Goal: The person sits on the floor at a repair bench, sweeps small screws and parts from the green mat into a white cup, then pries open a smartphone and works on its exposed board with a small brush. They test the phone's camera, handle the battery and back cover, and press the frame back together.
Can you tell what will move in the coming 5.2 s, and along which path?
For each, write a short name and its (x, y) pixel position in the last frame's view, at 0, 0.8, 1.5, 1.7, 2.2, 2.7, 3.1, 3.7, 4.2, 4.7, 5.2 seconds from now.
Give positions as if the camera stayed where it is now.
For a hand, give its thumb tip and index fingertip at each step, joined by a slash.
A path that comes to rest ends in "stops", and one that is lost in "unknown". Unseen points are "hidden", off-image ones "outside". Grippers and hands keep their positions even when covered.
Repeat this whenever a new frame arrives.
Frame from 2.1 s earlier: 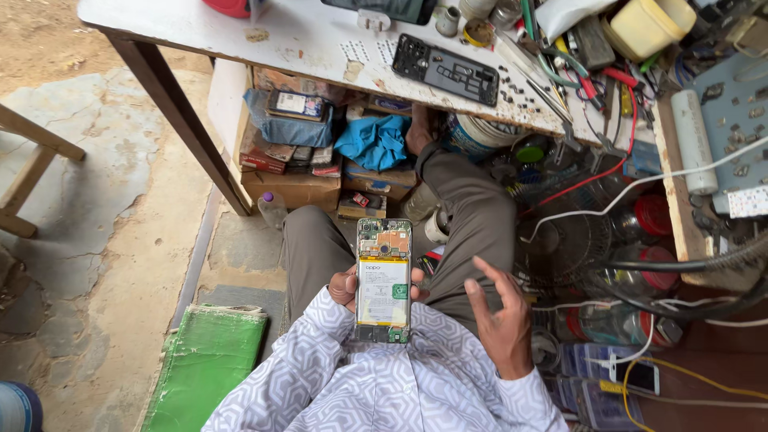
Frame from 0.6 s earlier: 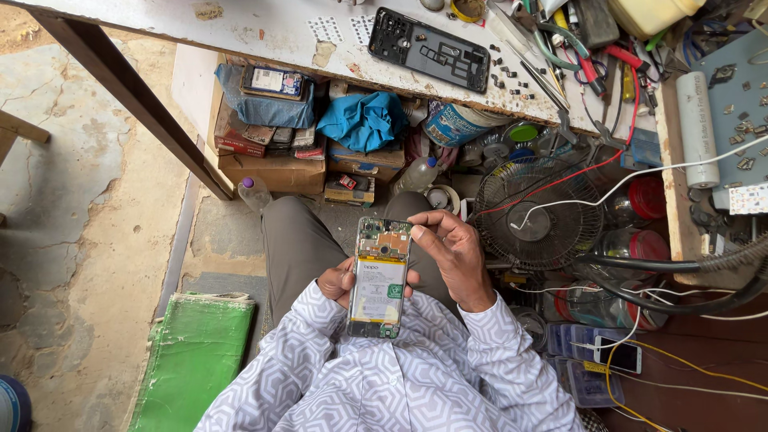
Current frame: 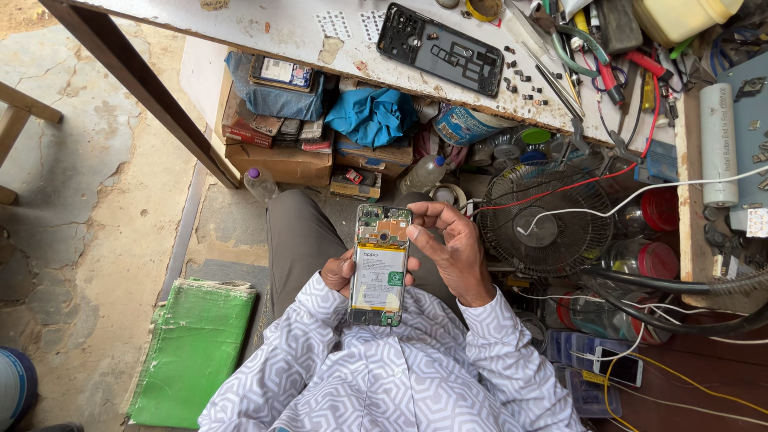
opened smartphone with exposed battery: (379, 265) (391, 234) (353, 156) (340, 130) (341, 132) (361, 204) (352, 138) (313, 54) (289, 18) (290, 13) (291, 9)
left hand: (351, 260)/(417, 228) (362, 224)/(427, 197) (313, 149)/(383, 122) (297, 120)/(368, 98) (295, 113)/(372, 90) (324, 200)/(395, 163) (329, 161)/(367, 95) (308, 73)/(294, 26) (317, 154)/(294, 129) (334, 194)/(310, 160) (328, 193)/(301, 164)
right hand: (411, 232)/(411, 209) (466, 194)/(463, 167) (487, 4)/outside outside outside (513, 94)/(537, 37) (410, 184)/(459, 61) (342, 108)/outside (325, 74)/outside (325, 67)/outside (308, 62)/outside

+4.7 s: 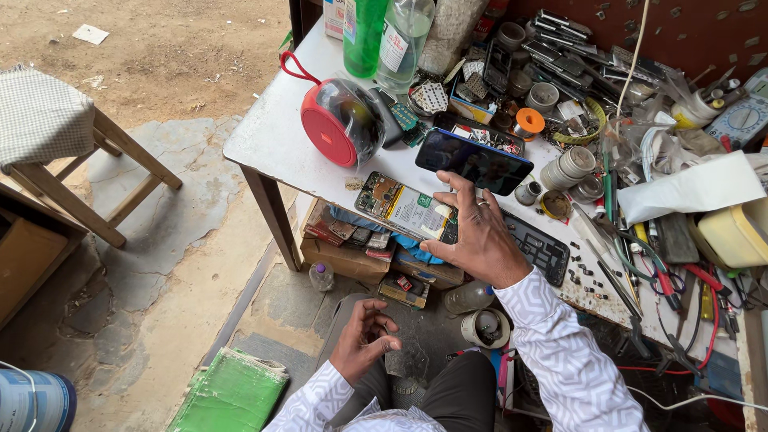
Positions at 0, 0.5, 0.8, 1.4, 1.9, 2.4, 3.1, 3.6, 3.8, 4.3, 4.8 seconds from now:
black SIM card tray: (509, 235) (509, 235) (509, 235) (509, 235) (509, 235) (509, 235) (509, 235) (509, 235) (509, 235) (558, 222) hidden
left hand: (405, 341)/(388, 302) (399, 337)/(378, 301) (386, 345)/(360, 299) (384, 346)/(354, 308) (382, 345)/(352, 314) (383, 343)/(350, 312) (385, 343)/(350, 308) stops
right hand: (423, 251)/(447, 176) (415, 255)/(436, 180) (433, 320)/(434, 309) (590, 265)/(596, 248) (520, 235)/(521, 221) (532, 231)/(533, 221) (532, 212)/(532, 206) (565, 239)/(565, 226) (537, 249)/(542, 239) (576, 228)/(582, 225) (546, 245)/(552, 238)

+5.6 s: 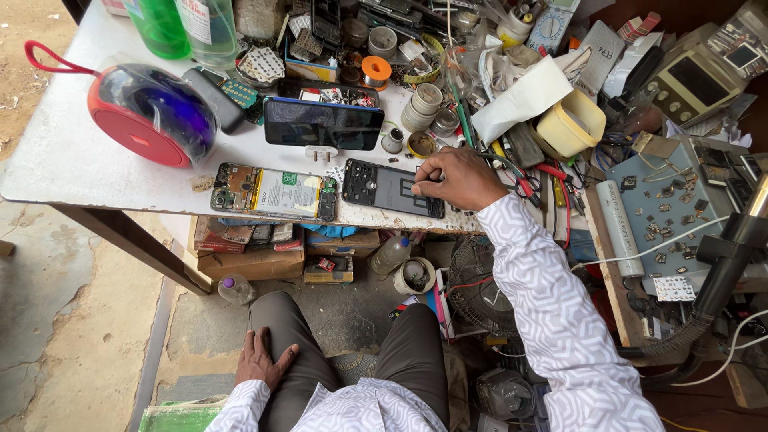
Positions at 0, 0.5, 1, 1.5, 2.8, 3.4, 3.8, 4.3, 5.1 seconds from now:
black phone midframe: (394, 188) (394, 188) (394, 188) (396, 189) (403, 302) (387, 355) (387, 356) (375, 359) (371, 363)
left hand: (309, 332)/(265, 308) (310, 334)/(265, 310) (319, 335)/(301, 300) (390, 249)/(393, 230) (367, 324)/(347, 253) (355, 357)/(353, 300) (365, 367)/(350, 308) (335, 356)/(344, 308) (338, 361)/(338, 308)
right hand: (416, 192)/(425, 182) (418, 191)/(423, 186) (418, 191)/(424, 185) (425, 218)/(429, 207) (441, 334)/(447, 321) (396, 333)/(392, 312) (379, 335)/(381, 315) (368, 333)/(367, 315) (348, 324)/(354, 304)

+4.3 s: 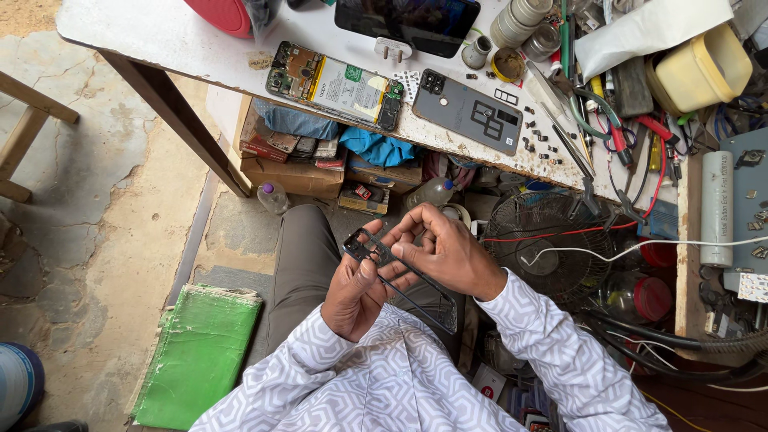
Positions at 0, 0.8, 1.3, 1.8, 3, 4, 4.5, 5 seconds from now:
opened smartphone with exposed battery: (335, 88) (335, 88) (335, 88) (335, 88) (335, 88) (329, 85) (336, 125) (352, 216)
black phone midframe: (402, 278) (396, 281) (393, 271) (403, 275) (385, 270) (301, 219) (287, 216) (297, 279)
left hand: (364, 263)/(379, 223) (367, 269)/(373, 222) (358, 249)/(378, 217) (374, 247)/(392, 217) (354, 236)/(372, 212) (242, 192)/(270, 164) (206, 195)/(254, 145) (236, 266)/(280, 210)
right hand: (400, 251)/(402, 234) (381, 238)/(391, 221) (394, 246)/(398, 220) (407, 240)/(413, 219) (384, 244)/(388, 211) (349, 133)/(356, 25) (348, 174)/(376, 67) (356, 274)/(377, 191)

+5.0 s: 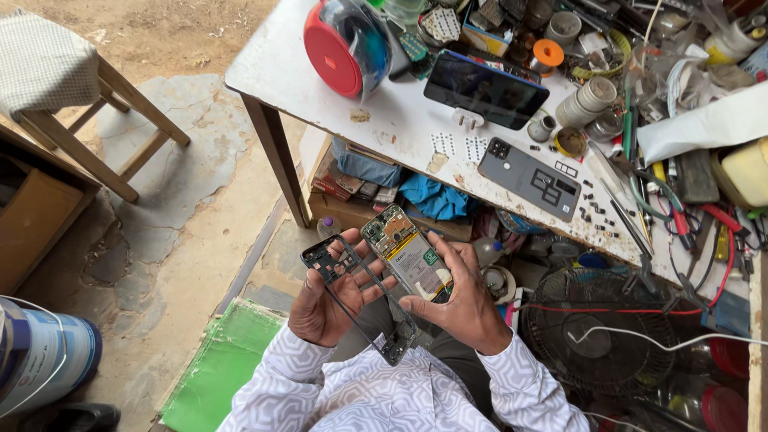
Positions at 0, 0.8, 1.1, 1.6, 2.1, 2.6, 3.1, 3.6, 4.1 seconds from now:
opened smartphone with exposed battery: (408, 254) (420, 292) (423, 299) (423, 300) (428, 297) (407, 300) (406, 305) (404, 309) (402, 315)
black phone midframe: (354, 299) (360, 306) (361, 309) (362, 308) (369, 307) (375, 313) (375, 316) (381, 315) (386, 319)
left hand: (312, 273)/(352, 235) (315, 260)/(374, 245) (321, 260)/(375, 250) (323, 261)/(378, 253) (338, 262)/(382, 251) (361, 278)/(382, 260) (369, 284)/(382, 263) (378, 282)/(387, 266) (391, 290)/(383, 267)
right hand: (405, 305)/(436, 234) (434, 298)/(437, 250) (431, 305)/(423, 262) (432, 308)/(435, 261) (439, 307)/(450, 250) (415, 310)/(426, 254) (411, 316)/(420, 265) (409, 317)/(421, 268) (398, 328)/(413, 275)

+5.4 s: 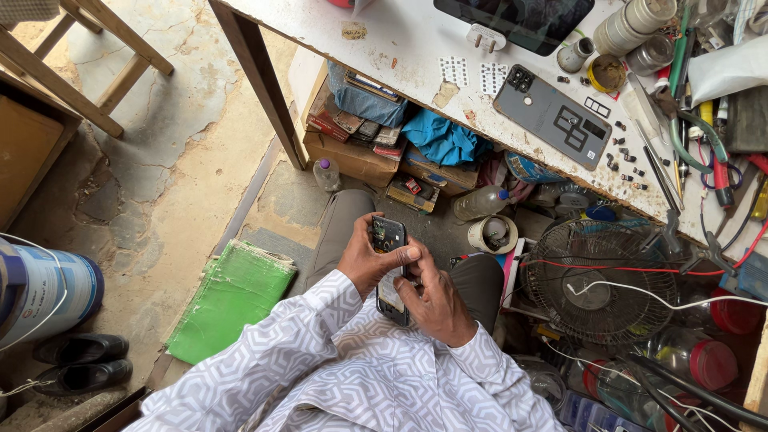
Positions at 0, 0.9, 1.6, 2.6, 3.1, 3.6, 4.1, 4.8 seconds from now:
opened smartphone with exposed battery: (391, 271) (450, 259) (465, 259) (479, 203) (487, 210) (480, 205) (473, 208) (469, 211)
black phone midframe: (390, 271) (450, 259) (465, 259) (479, 203) (487, 210) (480, 205) (473, 208) (469, 211)
left hand: (414, 252)/(383, 218) (417, 232)/(430, 224) (437, 231)/(449, 224) (437, 189)/(445, 182) (446, 200)/(452, 191) (437, 195)/(442, 185) (432, 200)/(435, 188) (430, 205)/(432, 193)
right hand: (399, 280)/(408, 232) (470, 260)/(467, 213) (507, 212)/(492, 208) (481, 252)/(543, 219) (477, 248)/(538, 218) (479, 262)/(537, 221) (501, 262)/(506, 241) (489, 271)/(487, 257)

